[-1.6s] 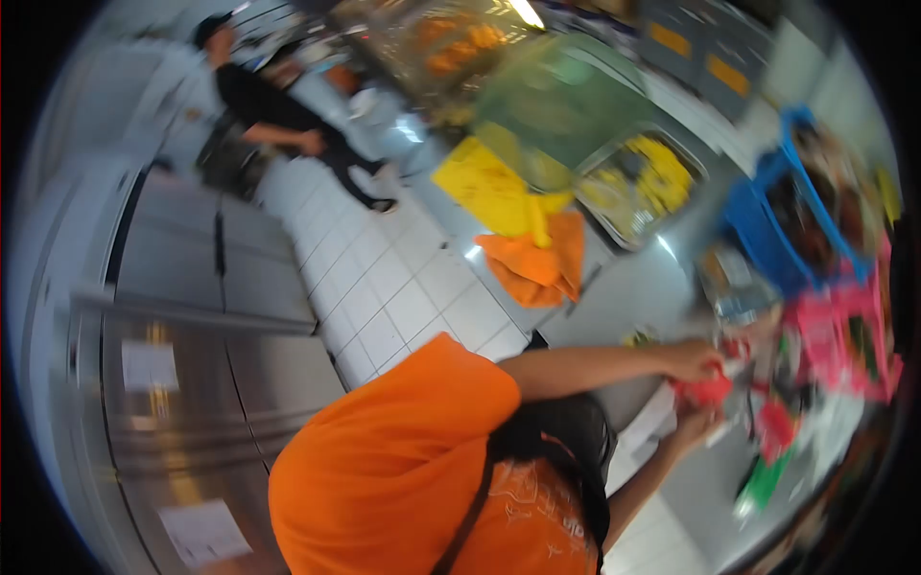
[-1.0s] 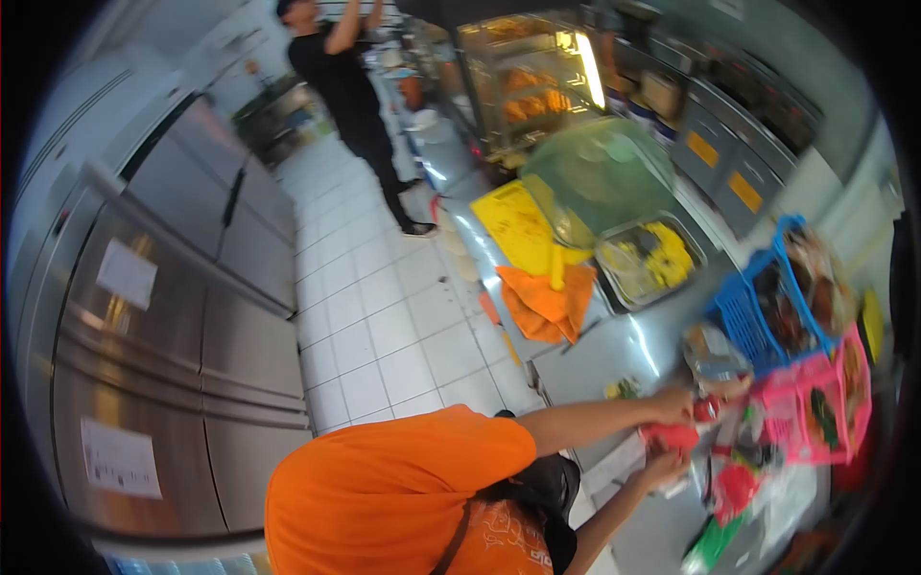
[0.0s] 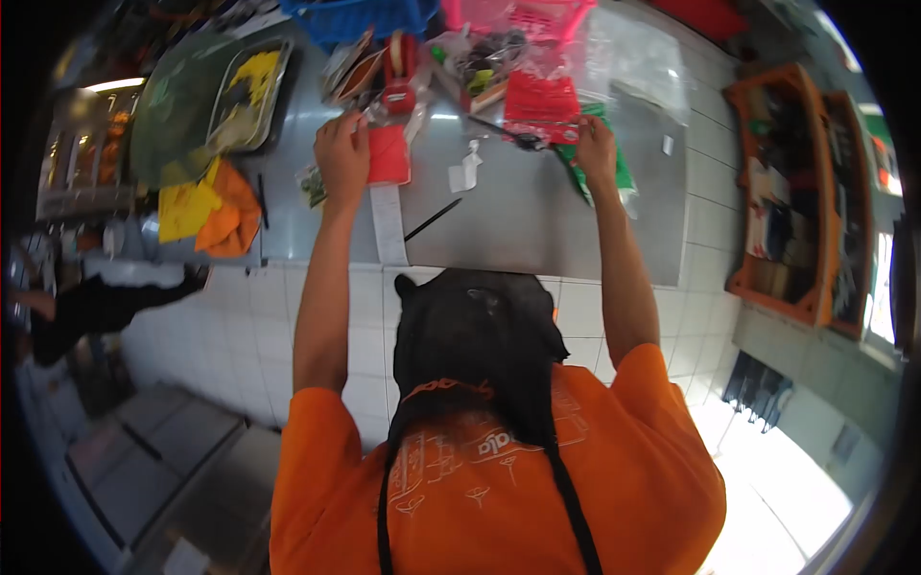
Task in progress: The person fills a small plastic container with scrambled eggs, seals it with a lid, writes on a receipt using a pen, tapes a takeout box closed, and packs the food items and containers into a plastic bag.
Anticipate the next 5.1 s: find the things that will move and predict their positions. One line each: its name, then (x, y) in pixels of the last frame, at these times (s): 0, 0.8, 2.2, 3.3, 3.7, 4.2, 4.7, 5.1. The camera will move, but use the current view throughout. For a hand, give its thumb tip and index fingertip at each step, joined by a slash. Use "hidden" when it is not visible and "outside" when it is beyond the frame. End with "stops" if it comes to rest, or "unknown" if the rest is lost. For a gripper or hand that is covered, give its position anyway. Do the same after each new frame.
red takeout box: (386, 154) (386, 154) (386, 154) (361, 156) (372, 156) (354, 155) (361, 150) (368, 143)
strip of clear tape: hidden hidden (405, 105) (362, 163) (363, 160) (365, 169) hidden hidden
left hand: (363, 121)/(361, 117) (395, 106)/(404, 106) (409, 102)/(404, 107) (344, 120)/(347, 123) (357, 134)/(360, 140) (350, 162)/(340, 137) (361, 185)/(336, 140) (377, 158)/(344, 135)
right hand: (572, 124)/(562, 128) (392, 86)/(388, 90) (435, 163)/(434, 170) (368, 176)/(367, 183) (378, 181)/(373, 187) (377, 180)/(373, 184) (379, 174)/(378, 178) (392, 176)/(408, 173)

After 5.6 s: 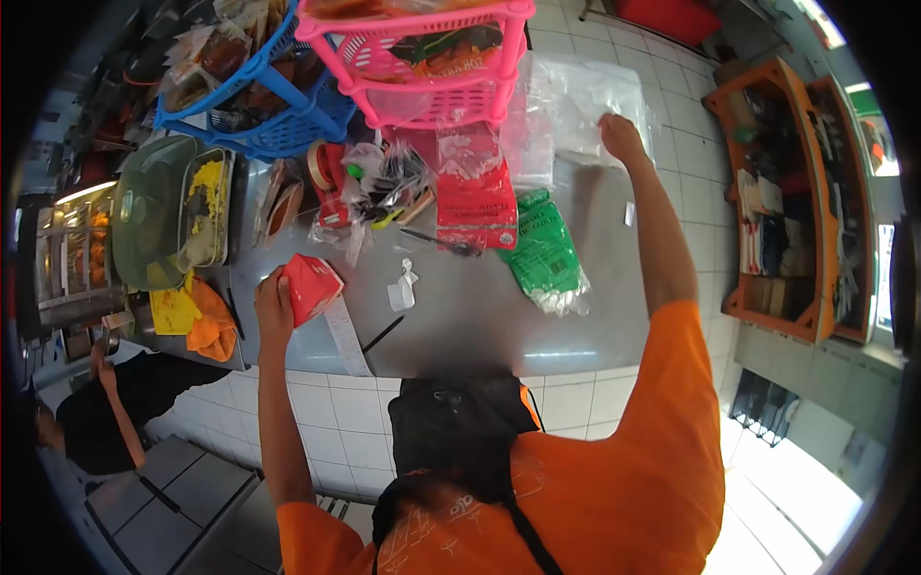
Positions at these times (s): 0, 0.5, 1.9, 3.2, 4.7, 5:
clear plastic bag: (593, 108) (595, 107) (254, 516) (244, 449) (206, 418) (202, 420)
left hand: (293, 285)/(279, 267) (323, 304)/(283, 267) (220, 559)/(222, 531) (225, 455)/(233, 459) (196, 418)/(195, 417) (189, 408)/(190, 409)
right hand: (605, 120)/(602, 118) (594, 122)/(597, 125) (277, 465)/(290, 464) (241, 419)/(247, 422) (197, 391)/(209, 399) (199, 409)/(206, 414)

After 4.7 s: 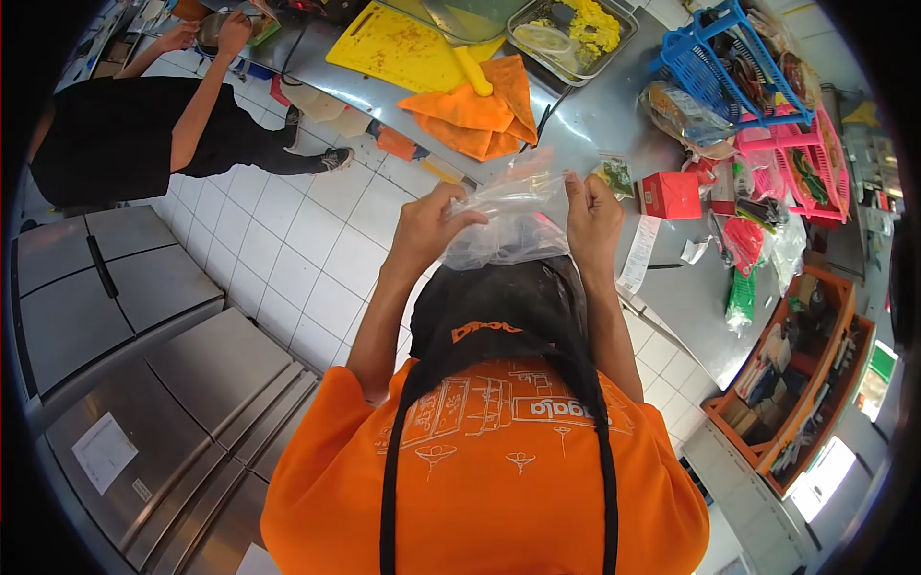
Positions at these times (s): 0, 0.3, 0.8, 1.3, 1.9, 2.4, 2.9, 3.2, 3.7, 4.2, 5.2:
clear plastic bag: (511, 216) (497, 213) (524, 212) (563, 194) (515, 206) (489, 212) (573, 149) (613, 178) (606, 200) (602, 203) (611, 193)
small plastic container of scrambled eggs: (610, 181) (610, 181) (610, 181) (610, 181) (610, 181) (611, 178) (618, 122) stops
small clear packet of green garnish: (617, 175) (617, 175) (617, 175) (617, 175) (617, 175) (627, 170) (632, 122) (664, 123) stops
left hand: (463, 200)/(454, 197) (445, 177)/(437, 179) (496, 174)/(501, 168) (484, 167)/(464, 180) (419, 190)/(421, 160) (429, 211)/(435, 179) (509, 129)/(504, 118) (556, 161)/(558, 147) (563, 163)/(564, 149) (563, 164)/(557, 154) (586, 163)/(585, 138)
right hand: (565, 180)/(584, 206) (552, 203)/(575, 219) (563, 200)/(552, 183) (642, 192)/(637, 184) (601, 214)/(611, 221) (604, 194)/(621, 162) (613, 135)/(613, 105) (669, 200)/(679, 153) (677, 215)/(679, 165) (672, 226)/(687, 194) (660, 248)/(666, 233)

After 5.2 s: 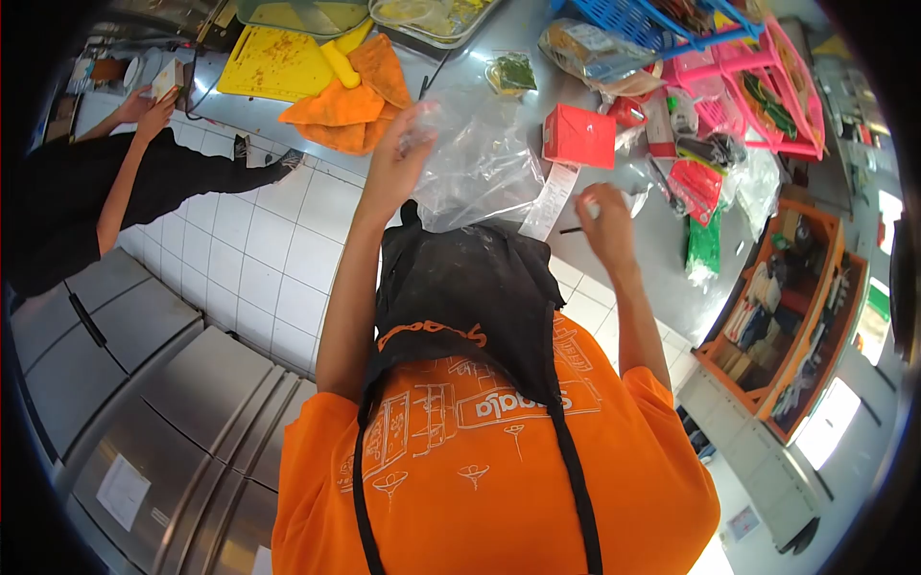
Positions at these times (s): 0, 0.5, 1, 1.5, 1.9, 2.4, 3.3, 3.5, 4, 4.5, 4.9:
red takeout box: (580, 137) (578, 131) (445, 122) (535, 158) (537, 159) (537, 159) (537, 159) (527, 157) (514, 161) (536, 169) (536, 169)
clear plastic bag: (475, 165) (490, 155) (463, 186) (489, 179) (496, 184) (489, 192) (505, 168) (494, 159) (489, 156) (481, 162) (486, 166)
white takeout box with orange lettering: (167, 81) (167, 81) (167, 81) (167, 81) (287, 136) (436, 123) (472, 166) (461, 152) (461, 152) (479, 143) (464, 159)
left hand: (435, 140)/(432, 112) (456, 144)/(440, 132) (390, 129)/(408, 127) (448, 205)/(451, 188) (448, 196)/(444, 179) (421, 184)/(417, 137) (450, 196)/(467, 126) (439, 185)/(449, 121) (440, 182)/(454, 110) (437, 193)/(439, 129) (439, 201)/(434, 152)
right hand: (571, 211)/(578, 193) (583, 157)/(581, 95) (454, 138)/(474, 68) (521, 174)/(547, 127) (290, 134)/(315, 119) (472, 118)/(471, 84) (482, 147)/(487, 126) (535, 185)/(501, 121) (512, 197)/(489, 132) (444, 195)/(429, 173) (496, 72)/(501, 39)

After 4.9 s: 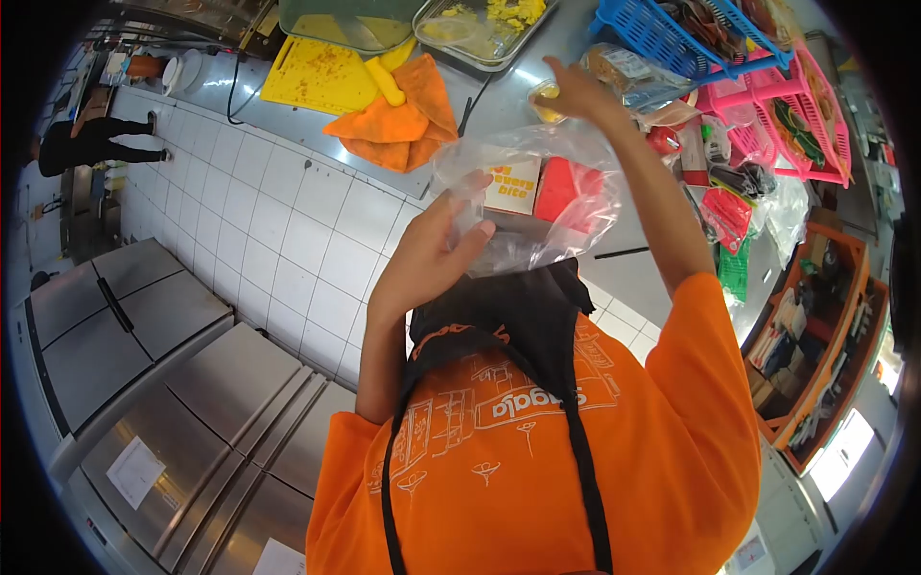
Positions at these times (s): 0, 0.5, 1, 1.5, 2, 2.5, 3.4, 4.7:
clear plastic bag: (530, 198) (514, 192) (525, 193) (516, 184) (524, 196) (542, 186) (532, 181) (541, 188)
small plastic container of scrambled eggs: (547, 101) (524, 174) (506, 177) (506, 177) (506, 177) (506, 177) hidden hidden
small clear packet of green garnish: (578, 94) (578, 94) (569, 85) (540, 91) (508, 174) (508, 174) (508, 174) hidden
black plastic spoon: hidden hidden hidden hidden hidden (692, 213) (514, 131) hidden
left hand: (484, 230)/(481, 182) (472, 182)/(452, 137) (469, 205)/(459, 168) (449, 170)/(442, 133) (439, 190)/(427, 155) (468, 173)/(456, 145) (486, 144)/(492, 117) (534, 172)/(529, 131)
right hand: (538, 98)/(543, 65) (539, 197)/(497, 150) (562, 89)/(558, 81) (548, 118)/(541, 102) (687, 209)/(686, 207) (702, 234)/(709, 217) (530, 156)/(530, 144) (519, 137)/(539, 135)

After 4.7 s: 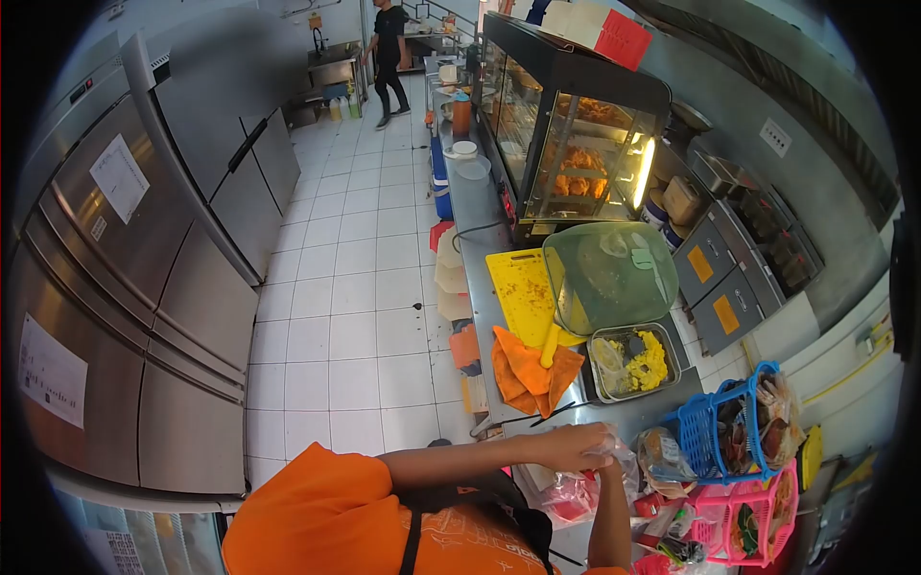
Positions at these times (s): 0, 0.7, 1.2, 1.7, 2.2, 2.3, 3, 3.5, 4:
red takeout box: (573, 497) (573, 497) (573, 497) (571, 491) (673, 457) (692, 450) (599, 449) (579, 470) (600, 462)
clear plastic bag: (576, 477) (563, 478) (580, 486) (592, 481) (659, 452) (661, 454) (612, 464) (578, 467) (592, 478)
white takeout box with orange lettering: (551, 463) (551, 463) (545, 471) (540, 481) (595, 448) (613, 456) (562, 472) (539, 477) hidden
left hand: (604, 462)/(614, 444) (599, 442)/(598, 437) (558, 509)/(601, 447) (580, 493)/(604, 488) (708, 439)/(711, 431) (729, 418)/(729, 406) (595, 447)/(612, 435) (578, 462)/(594, 445) (581, 472)/(606, 462)
right hand: (581, 445)/(589, 453) (620, 519)/(630, 502) (603, 475)/(614, 451) (611, 484)/(622, 473) (731, 482)/(767, 457) (725, 478)/(741, 449) (616, 492)/(602, 477) (598, 499)/(592, 494) (592, 511)/(596, 504)

